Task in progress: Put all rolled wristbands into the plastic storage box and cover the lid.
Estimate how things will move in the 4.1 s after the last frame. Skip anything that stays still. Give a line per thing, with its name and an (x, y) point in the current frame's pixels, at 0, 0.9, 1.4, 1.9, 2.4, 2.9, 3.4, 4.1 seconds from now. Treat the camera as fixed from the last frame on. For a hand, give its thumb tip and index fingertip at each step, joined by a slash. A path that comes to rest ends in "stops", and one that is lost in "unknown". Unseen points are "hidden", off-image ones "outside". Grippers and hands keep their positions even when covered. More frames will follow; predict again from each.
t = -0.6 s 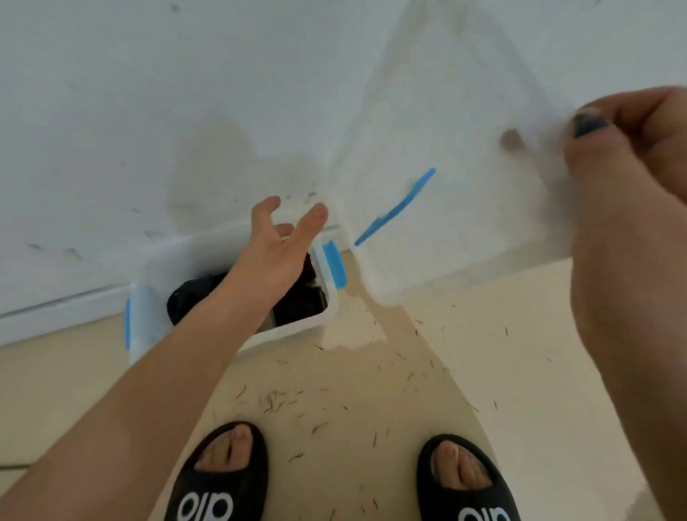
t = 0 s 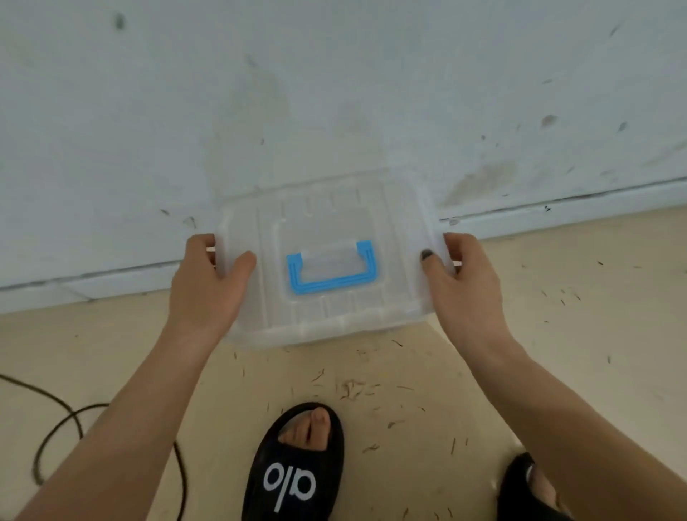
translucent plastic lid with blue handle: (331, 260) (331, 275) stops
left hand: (248, 252)/(224, 238) (254, 272)/(219, 266) (249, 275)/(235, 259) (252, 277)/(224, 250) (251, 279)/(231, 276) (250, 279)/(232, 285) (265, 272)/(246, 246) (248, 274)/(236, 296)
right hand: (432, 248)/(436, 235) (425, 260)/(430, 261) (426, 259)/(423, 231) (427, 261)/(424, 233) (428, 259)/(435, 232) (425, 259)/(435, 231) (402, 260)/(406, 229) (421, 257)/(427, 245)

